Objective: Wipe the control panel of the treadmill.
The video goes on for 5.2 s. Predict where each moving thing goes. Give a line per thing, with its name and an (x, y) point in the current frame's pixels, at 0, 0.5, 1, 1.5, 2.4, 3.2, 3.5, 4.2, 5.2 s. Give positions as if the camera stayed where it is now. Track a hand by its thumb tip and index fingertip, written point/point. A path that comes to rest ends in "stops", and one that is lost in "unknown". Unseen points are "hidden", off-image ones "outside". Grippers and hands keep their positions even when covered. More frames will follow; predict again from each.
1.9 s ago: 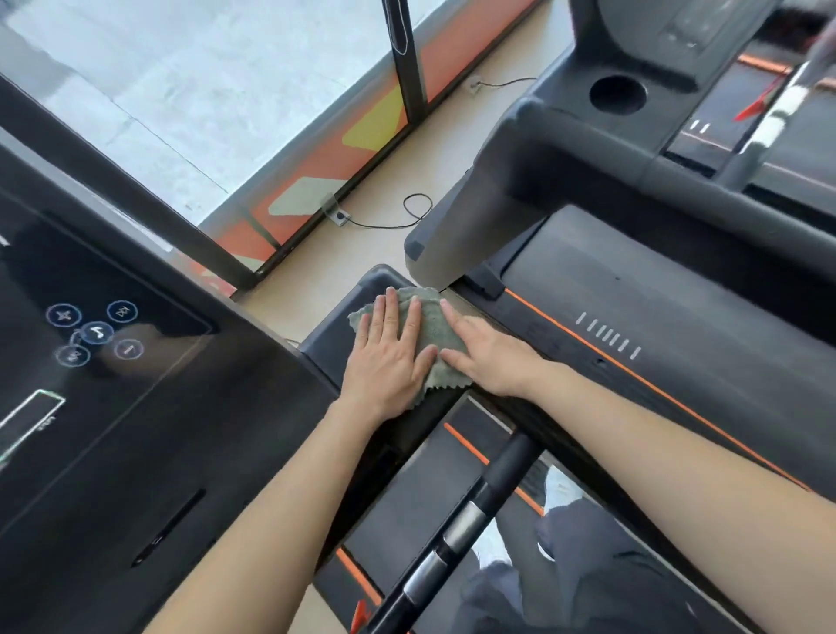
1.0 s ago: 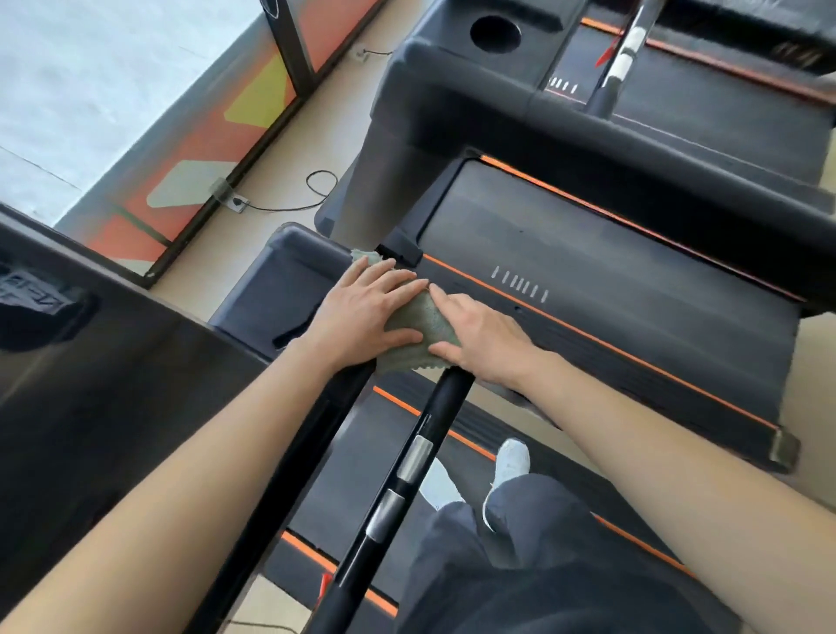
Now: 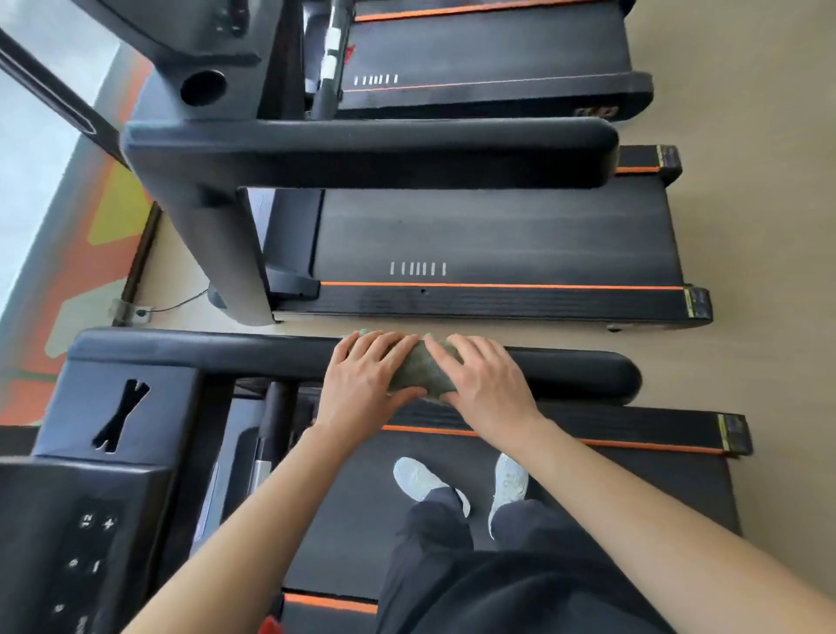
green cleaning cloth: (421, 367) (568, 375) (625, 389) (624, 386) (404, 368) (233, 355) (202, 356) (307, 351) (584, 372)
left hand: (424, 388)/(412, 339) (552, 394)/(558, 349) (641, 397)/(640, 360) (634, 391)/(634, 348) (390, 355)/(384, 333) (211, 335)/(209, 329) (180, 331)/(182, 328) (290, 337)/(302, 339) (568, 364)/(557, 351)
right hand: (447, 401)/(437, 341) (581, 408)/(591, 353) (624, 417)/(636, 369) (635, 390)/(632, 364) (409, 363)/(401, 341) (235, 347)/(240, 340) (203, 343)/(213, 339) (322, 349)/(318, 340) (620, 378)/(582, 351)

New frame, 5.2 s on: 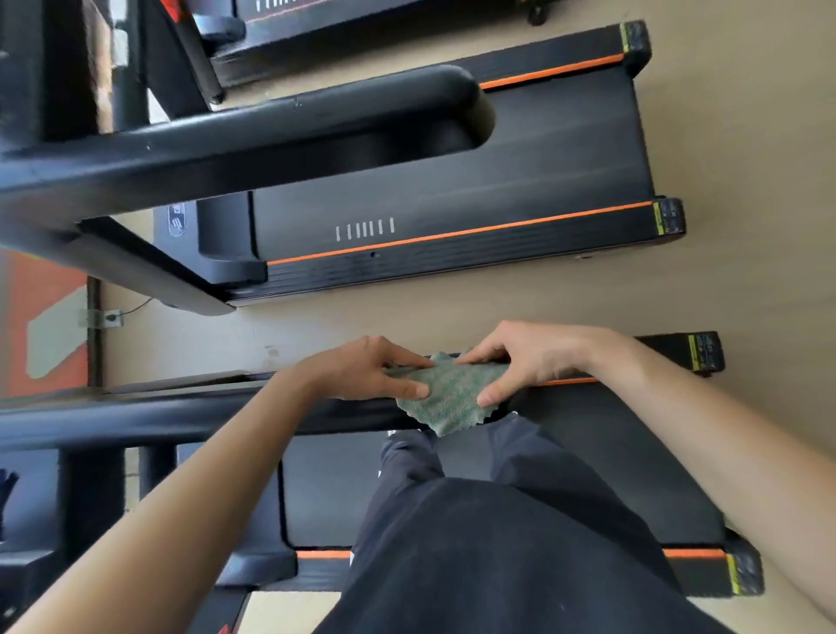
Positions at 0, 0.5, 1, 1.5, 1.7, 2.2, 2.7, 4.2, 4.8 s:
green cleaning cloth: (451, 393) (509, 390) (473, 401) (349, 416) (313, 419) (252, 431) (197, 439) (430, 413) (530, 416)
left hand: (427, 393)/(433, 365) (516, 403)/(515, 364) (464, 424)/(445, 383) (365, 439)/(325, 421) (343, 441)/(297, 428) (283, 436)/(248, 426) (222, 438)/(193, 437) (476, 425)/(431, 410) (548, 440)/(515, 426)
right hand: (480, 403)/(454, 365) (541, 416)/(522, 380) (513, 424)/(504, 377) (414, 423)/(367, 400) (375, 429)/(321, 409) (298, 434)/(252, 432) (214, 450)/(146, 444) (486, 420)/(431, 411) (565, 398)/(543, 402)

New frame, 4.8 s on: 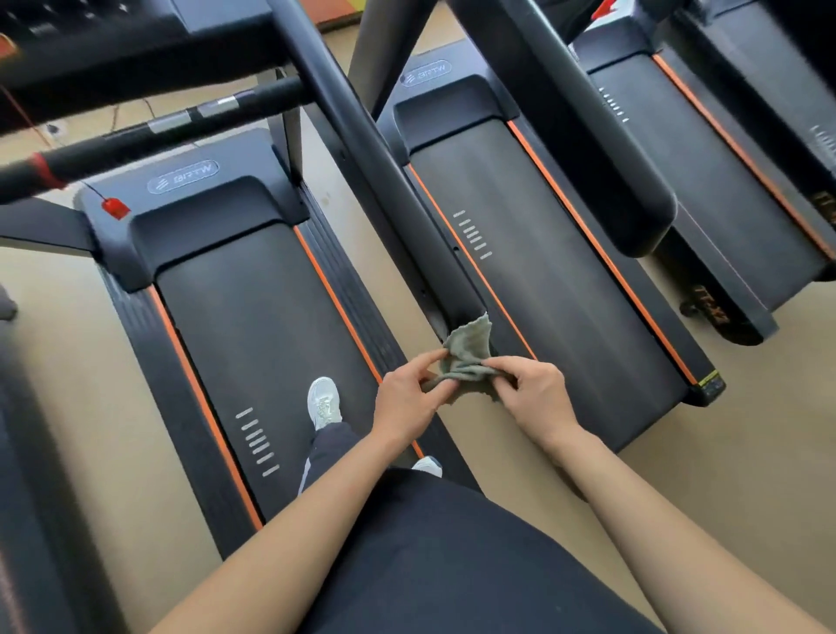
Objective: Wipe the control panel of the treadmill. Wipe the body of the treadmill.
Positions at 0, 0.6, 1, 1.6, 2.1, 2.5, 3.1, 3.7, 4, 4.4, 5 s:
green cleaning cloth: (468, 358) (391, 323) (346, 272) (376, 251) (387, 257) (359, 215) (357, 207) (312, 134) (327, 159) (363, 219) (414, 309)
left hand: (457, 379)/(452, 352) (387, 305)/(396, 295) (337, 259)/(345, 269) (367, 228)/(393, 255) (363, 221)/(390, 242) (340, 194)/(371, 216) (330, 174)/(364, 200) (301, 107)/(327, 125) (314, 129)/(343, 150) (350, 182)/(383, 214) (395, 272)/(430, 306)
right hand: (496, 376)/(484, 362) (394, 298)/(384, 283) (392, 215)/(409, 171) (391, 213)/(404, 165) (392, 212)/(405, 166) (388, 207)/(406, 165) (382, 179)/(409, 172) (355, 137)/(383, 132) (354, 137)/(385, 132) (356, 141)/(385, 133) (430, 261)/(441, 230)

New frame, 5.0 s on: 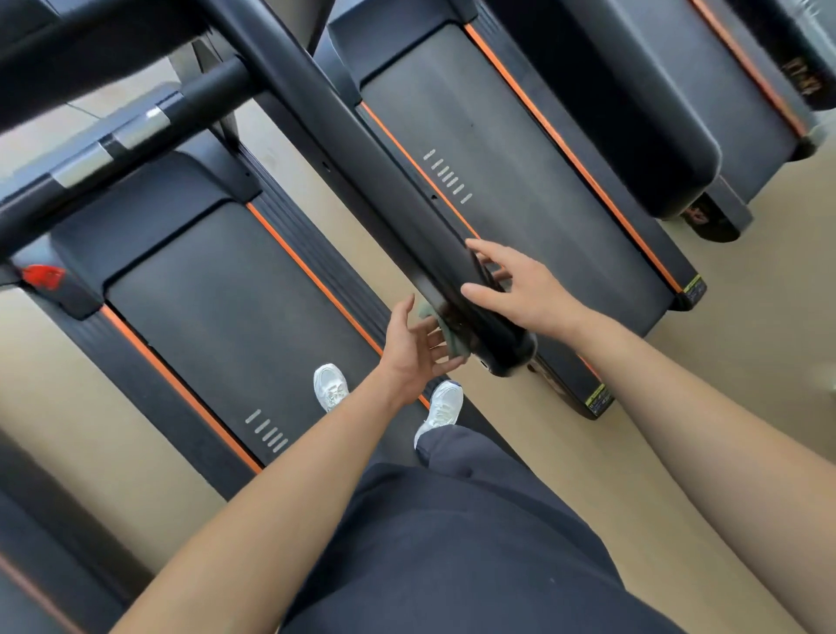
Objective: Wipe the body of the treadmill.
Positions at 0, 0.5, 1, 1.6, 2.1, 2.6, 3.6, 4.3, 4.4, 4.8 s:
green cleaning cloth: (444, 332) (492, 380) (528, 405) (531, 358) (508, 308) (527, 338) (379, 171) (261, 35) (248, 23) outside
left hand: (416, 296)/(458, 321) (456, 348)/(492, 365) (542, 408)/(539, 394) (517, 365)/(514, 371) (492, 273)/(481, 276) (538, 336)/(529, 315) (377, 142)/(372, 137) outside outside outside
right hand: (465, 290)/(466, 244) (504, 324)/(497, 285) (539, 384)/(527, 359) (541, 347)/(541, 334) (524, 314)/(517, 278) (536, 339)/(522, 321) (397, 161)/(389, 162) (279, 29)/(277, 30) (263, 15)/(267, 21) outside

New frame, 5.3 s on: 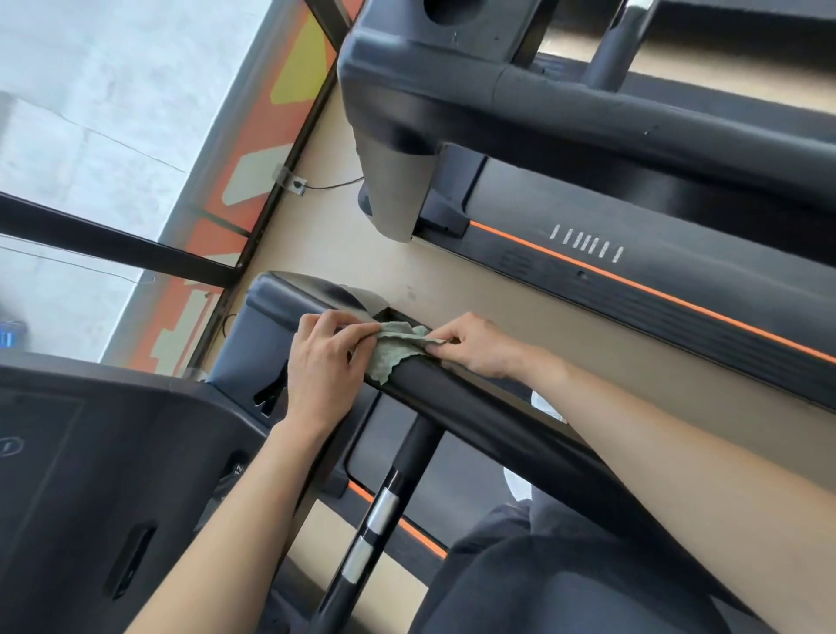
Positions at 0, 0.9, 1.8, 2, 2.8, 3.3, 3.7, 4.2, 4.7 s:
green cleaning cloth: (395, 348) (437, 374) (374, 347) (385, 346) (528, 448) (649, 520) outside outside outside
left hand: (367, 331)/(373, 325) (401, 375)/(403, 374) (352, 318)/(351, 309) (362, 327)/(359, 316) (509, 446)/(492, 409) (634, 535)/(621, 469) outside/(796, 577) outside outside
right hand: (429, 348)/(422, 356) (478, 414)/(467, 386) (366, 366)/(371, 323) (383, 372)/(388, 331) (525, 489)/(535, 405) (652, 564)/(671, 477) outside outside outside

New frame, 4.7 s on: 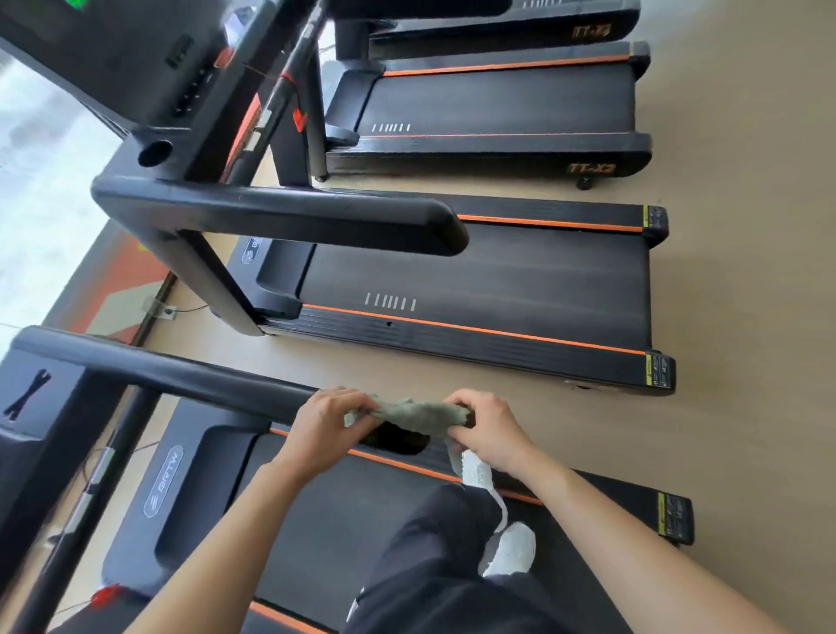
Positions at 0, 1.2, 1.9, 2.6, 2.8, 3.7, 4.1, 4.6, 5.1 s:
green cleaning cloth: (421, 420) (429, 213) (419, 218) (384, 208) (376, 206) (301, 199) (249, 197) (198, 191) (195, 192)
left hand: (377, 416)/(376, 413) (405, 214)/(403, 196) (421, 228)/(402, 209) (383, 210)/(354, 206) (368, 205)/(339, 203) (297, 194)/(267, 203) (242, 193)/(214, 201) (191, 186)/(164, 196) (191, 187)/(164, 197)
right hand: (457, 433)/(445, 421) (430, 197)/(428, 178) (441, 215)/(425, 196) (393, 200)/(366, 186) (381, 201)/(353, 195) (304, 193)/(273, 187) (248, 190)/(216, 182) (196, 185)/(164, 179) (197, 183)/(165, 177)

